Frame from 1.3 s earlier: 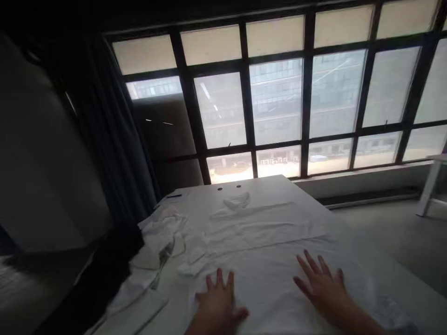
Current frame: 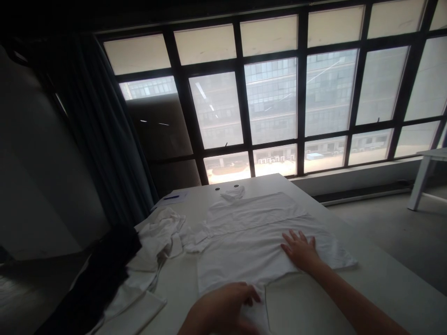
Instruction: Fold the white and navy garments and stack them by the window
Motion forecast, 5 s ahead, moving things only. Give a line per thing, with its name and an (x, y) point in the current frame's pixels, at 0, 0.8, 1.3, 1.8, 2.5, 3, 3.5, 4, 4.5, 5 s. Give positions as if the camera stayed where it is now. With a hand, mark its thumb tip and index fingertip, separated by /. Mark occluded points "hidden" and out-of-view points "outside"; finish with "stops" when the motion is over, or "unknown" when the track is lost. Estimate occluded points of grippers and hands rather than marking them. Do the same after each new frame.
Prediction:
white long-sleeved shirt: (258, 244) (259, 248) (259, 248) (259, 249) (265, 262) (264, 261) (261, 258) (262, 261) (262, 264) (262, 265)
left hand: outside/(259, 304) (229, 258)/(226, 262) (222, 252)/(223, 258) (231, 271)/(227, 257) (223, 297)/(223, 276) (220, 296)/(223, 277) (211, 282)/(212, 265) (224, 310)/(225, 283) (229, 318)/(229, 276) (229, 322)/(232, 279)
right hand: (283, 245)/(283, 234) (282, 312)/(280, 295) (294, 227)/(291, 226) (296, 241)/(300, 238) (316, 273)/(323, 270) (293, 257)/(284, 245) unknown

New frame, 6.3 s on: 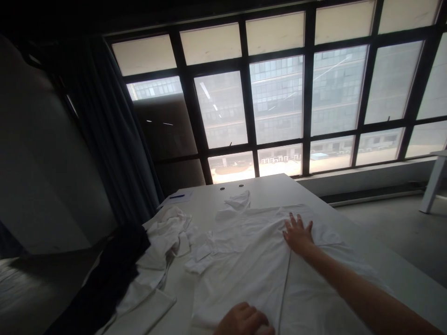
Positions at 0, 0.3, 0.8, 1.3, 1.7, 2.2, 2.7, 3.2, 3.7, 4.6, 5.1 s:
white long-sleeved shirt: (270, 265) (270, 266) (272, 266) (271, 260) (272, 261) (273, 264) (272, 265) (273, 265) (275, 263) (273, 260) (272, 257)
right hand: (285, 233)/(285, 222) (273, 254)/(273, 240) (276, 249)/(276, 235) (284, 243)/(284, 239) (287, 243)/(283, 238) (278, 249)/(278, 238) (287, 258)/(286, 240) (341, 256)/(339, 243) (310, 277)/(303, 255) (321, 258)/(323, 242) (300, 290)/(292, 260)

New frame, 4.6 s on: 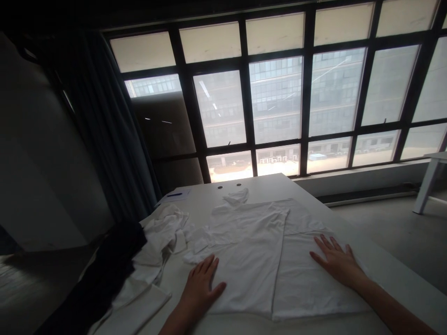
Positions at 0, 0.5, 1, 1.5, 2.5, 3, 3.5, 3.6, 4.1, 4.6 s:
white long-sleeved shirt: (267, 256) (266, 253) (266, 253) (266, 254) (274, 278) (277, 291) (276, 284) stops
right hand: (313, 254)/(316, 239) (292, 284)/(285, 256) (321, 256)/(321, 241) (303, 271)/(297, 252) (317, 263)/(316, 247) (322, 264)/(329, 267) (263, 254)/(263, 240) stops

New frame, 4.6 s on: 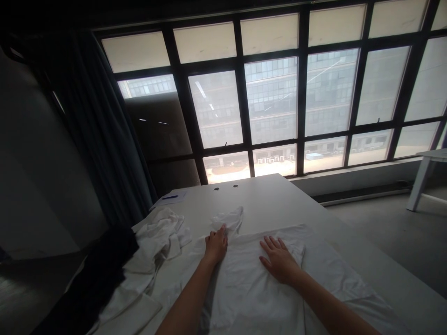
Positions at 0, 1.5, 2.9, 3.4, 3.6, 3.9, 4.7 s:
white long-sleeved shirt: (272, 288) (269, 287) (264, 282) stops
left hand: (225, 238)/(225, 226) (220, 289)/(216, 268) (221, 262)/(217, 250) stops
right hand: (261, 258)/(260, 242) (260, 249)/(260, 236) (243, 278)/(234, 261) (264, 256)/(260, 251) (244, 294)/(237, 289) (255, 308)/(247, 291) (326, 293)/(326, 301)

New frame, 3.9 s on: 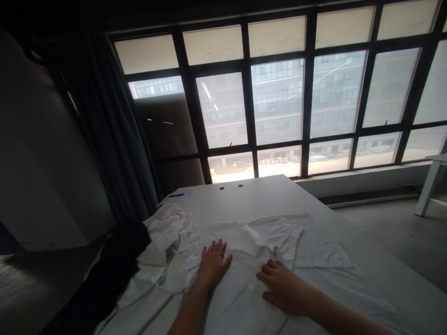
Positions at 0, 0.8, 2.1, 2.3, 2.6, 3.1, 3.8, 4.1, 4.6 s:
white long-sleeved shirt: (272, 278) (274, 276) (284, 281) (286, 282) (287, 278) stops
right hand: (265, 301)/(257, 285) (336, 288)/(335, 296) (357, 283)/(358, 282) (364, 287)/(366, 284) (370, 287)/(361, 281) (370, 292)/(362, 282) (352, 280)/(345, 262) (350, 273)/(349, 264) (357, 290)/(359, 288)

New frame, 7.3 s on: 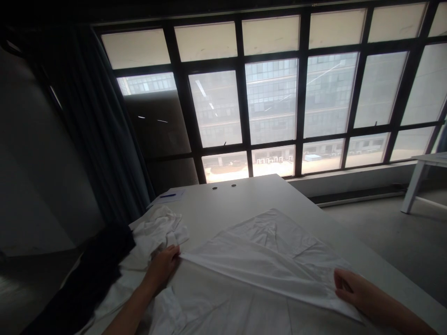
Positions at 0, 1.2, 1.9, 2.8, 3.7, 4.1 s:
left hand: (177, 257)/(179, 258) (177, 259)/(178, 261) (182, 251)/(179, 256) (222, 238)/(227, 236) (229, 242)/(227, 235) (230, 250)/(225, 235)
right hand: (338, 292)/(340, 293) (344, 318)/(331, 312) (319, 274)/(323, 277) (297, 323)/(297, 317) (300, 290)/(301, 298) (314, 271)/(318, 277)

